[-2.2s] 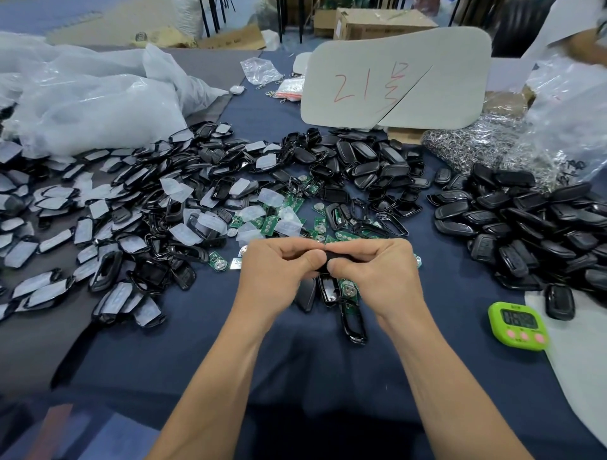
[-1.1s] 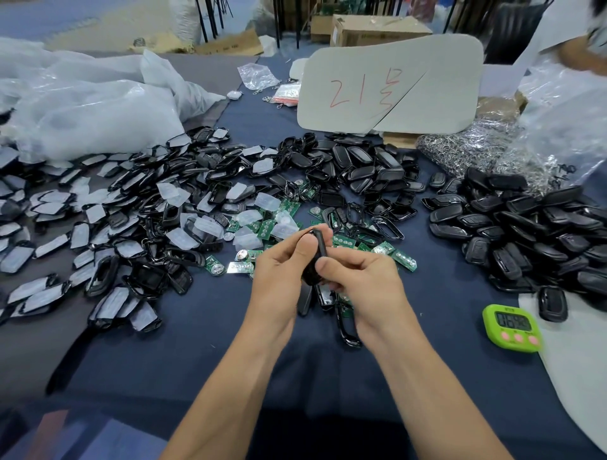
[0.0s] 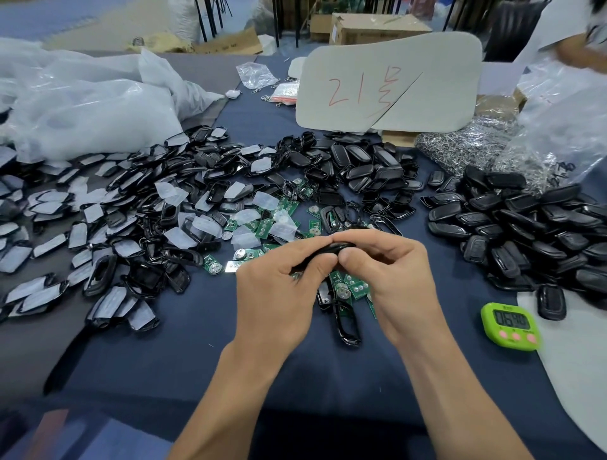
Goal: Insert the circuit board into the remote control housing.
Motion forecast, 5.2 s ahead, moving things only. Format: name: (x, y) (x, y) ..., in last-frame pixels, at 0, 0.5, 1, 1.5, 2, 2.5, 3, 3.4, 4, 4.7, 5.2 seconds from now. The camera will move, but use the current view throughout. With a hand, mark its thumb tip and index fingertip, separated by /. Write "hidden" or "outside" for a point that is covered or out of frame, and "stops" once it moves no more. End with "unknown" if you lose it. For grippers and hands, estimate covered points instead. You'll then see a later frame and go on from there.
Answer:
assembled black remote key fob: (324, 252) (321, 265) (323, 260) (310, 265) (307, 263) (310, 266) (314, 258) (313, 254) (329, 241) (330, 259) (331, 262)
left hand: (331, 253)/(334, 219) (324, 260)/(333, 245) (325, 269)/(326, 243) (343, 256)/(344, 225) (340, 244)/(350, 232) (325, 251)/(338, 255) (330, 249)/(327, 240) (323, 260)/(324, 249) (322, 254)/(328, 232) (338, 265)/(343, 234) (334, 263)/(339, 231)
right hand: (339, 256)/(334, 237) (328, 266)/(322, 254) (330, 273)/(330, 247) (315, 271)/(315, 264) (314, 263)/(309, 256) (318, 264)/(328, 270) (324, 272)/(321, 246) (322, 270)/(326, 247) (338, 254)/(330, 245) (317, 283)/(307, 274) (336, 264)/(335, 243)

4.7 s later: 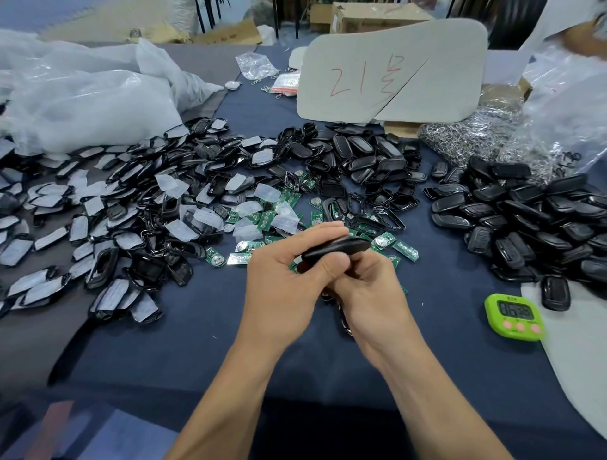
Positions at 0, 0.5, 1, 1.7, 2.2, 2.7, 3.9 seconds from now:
assembled black remote key fob: (334, 249) (335, 252) (327, 245) (318, 242) (346, 227) (336, 228) (343, 230)
left hand: (343, 255)/(348, 223) (338, 252)/(344, 220) (336, 249)/(339, 223) (324, 239)/(332, 235) (335, 235)/(336, 218) (324, 238)/(334, 225) (332, 232)/(333, 213)
right hand: (321, 274)/(310, 264) (340, 254)/(340, 232) (342, 249)/(342, 232) (326, 247)/(335, 241) (344, 234)/(346, 211) (334, 244)/(334, 212) (347, 246)/(339, 229)

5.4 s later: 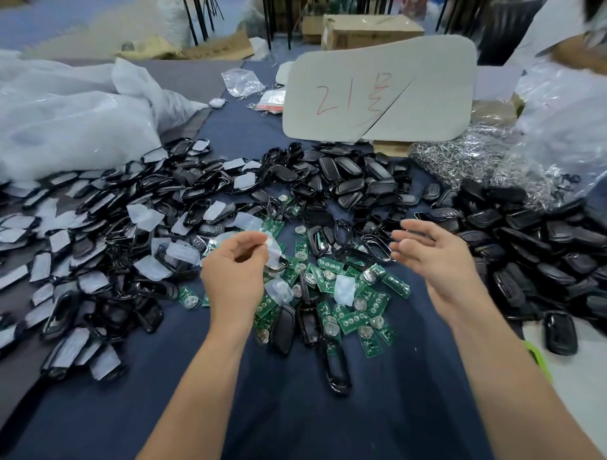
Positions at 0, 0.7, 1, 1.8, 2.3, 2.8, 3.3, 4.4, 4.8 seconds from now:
black remote housing shell: hidden hidden (316, 216) (352, 223) (316, 236) (278, 214) (293, 221) (309, 222) (309, 221)
green circuit board: hidden hidden hidden hidden hidden hidden (308, 224) (329, 221) (319, 221)
left hand: (264, 248)/(267, 238) (277, 226)/(285, 211) (276, 221)/(284, 209) (297, 223)/(302, 214) (307, 231)/(313, 210) (270, 215)/(260, 191) (288, 216)/(287, 202) (294, 217)/(298, 215) (293, 223)/(302, 211)
right hand: (397, 248)/(400, 227) (342, 190)/(338, 175) (332, 209)/(329, 204) (345, 222)/(340, 218) (320, 221)/(315, 201) (300, 254)/(296, 241) (309, 232)/(318, 219) (325, 227)/(332, 209) (322, 217)/(327, 212)

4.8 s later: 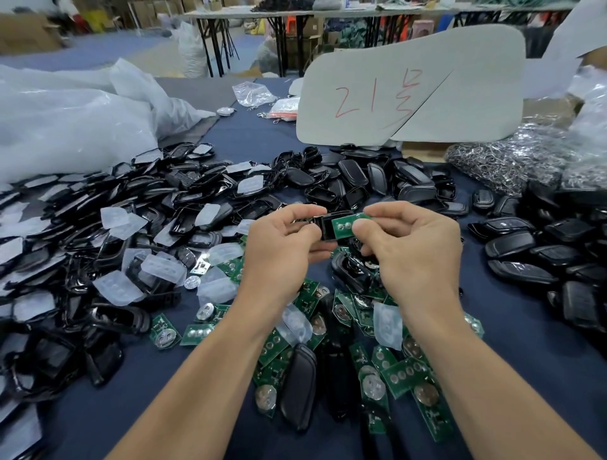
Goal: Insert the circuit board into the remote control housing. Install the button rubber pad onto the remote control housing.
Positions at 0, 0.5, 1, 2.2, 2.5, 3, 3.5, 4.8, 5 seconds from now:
black remote housing shell: (334, 227) (341, 231) (340, 227) (331, 243) (332, 226) (323, 226) (95, 171) (22, 202) (23, 202)
green circuit board: (349, 226) (348, 230) (344, 228) (334, 242) (335, 229) (329, 227) (100, 169) (20, 200) (21, 200)
left hand: (312, 229)/(325, 213) (321, 232)/(332, 216) (317, 230)/(331, 213) (326, 250)/(333, 224) (326, 236)/(331, 213) (320, 224)/(333, 205) (89, 180)/(89, 170) (37, 216)/(22, 206) (37, 215)/(23, 207)
right hand: (353, 221)/(361, 212) (353, 220)/(361, 232) (355, 222)/(355, 224) (339, 237)/(341, 230) (347, 225)/(350, 218) (339, 240)/(334, 222) (201, 251)/(179, 256) (163, 253)/(169, 250) (190, 265)/(171, 254)

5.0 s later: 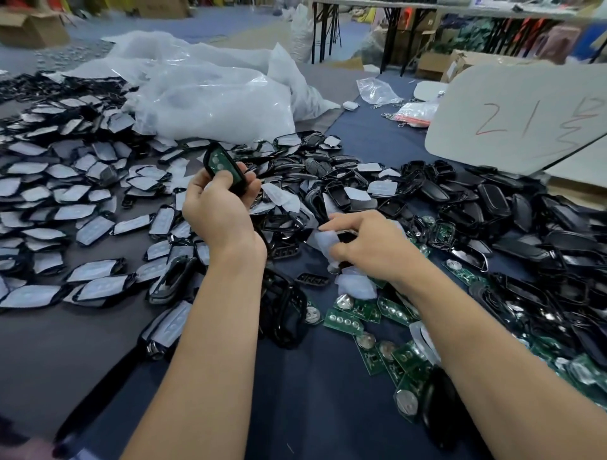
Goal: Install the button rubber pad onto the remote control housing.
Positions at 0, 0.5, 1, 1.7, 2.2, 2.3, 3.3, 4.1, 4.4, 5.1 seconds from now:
black remote housing shell: (225, 168) (231, 169) (212, 173) (209, 172) (189, 177) (195, 177) (222, 177) (183, 189) (190, 189) (300, 182)
green circuit board: (224, 166) (230, 167) (212, 171) (208, 170) (189, 176) (194, 176) (221, 175) (182, 188) (190, 188) (301, 179)
left hand: (229, 180)/(225, 172) (234, 182)/(231, 173) (217, 185)/(216, 175) (215, 185)/(213, 176) (198, 190)/(193, 181) (203, 190)/(198, 181) (224, 188)/(223, 178) (188, 201)/(180, 192) (194, 200)/(186, 190) (294, 188)/(298, 177)
right hand: (331, 253)/(316, 239) (368, 237)/(347, 219) (281, 221)/(247, 199) (340, 208)/(308, 212) (298, 207)/(283, 191) (310, 207)/(294, 182) (331, 215)/(311, 184) (258, 182)/(238, 184) (255, 185)/(239, 181) (379, 229)/(376, 212)

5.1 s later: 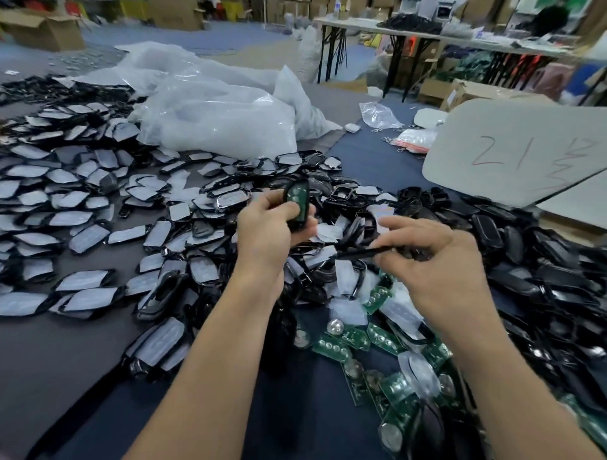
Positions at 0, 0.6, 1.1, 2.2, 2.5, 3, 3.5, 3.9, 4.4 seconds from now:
black remote housing shell: (297, 204) (387, 256) (383, 256) (420, 272) (433, 286) (415, 266) (415, 278) (412, 279) (411, 286)
green circuit board: (298, 201) (391, 252) (385, 250) hidden hidden (418, 263) hidden hidden hidden
black button cover with rubber pad: (362, 252) (395, 277) (416, 269) (430, 268) (440, 283) (439, 275) (424, 279) (419, 280) (418, 289)
left hand: (290, 209)/(295, 200) (379, 259)/(386, 251) (381, 260)/(392, 255) (428, 279)/(450, 264) (439, 292)/(468, 276) (420, 264)/(447, 253) (415, 303)/(427, 259) (404, 302)/(431, 266) (409, 309)/(431, 275)
right hand: (371, 256)/(369, 240) (408, 291)/(417, 277) (422, 291)/(419, 283) (446, 269)/(429, 267) (446, 278)/(435, 270) (433, 276)/(430, 262) (414, 292)/(421, 262) (409, 293)/(417, 266) (405, 306)/(415, 271)

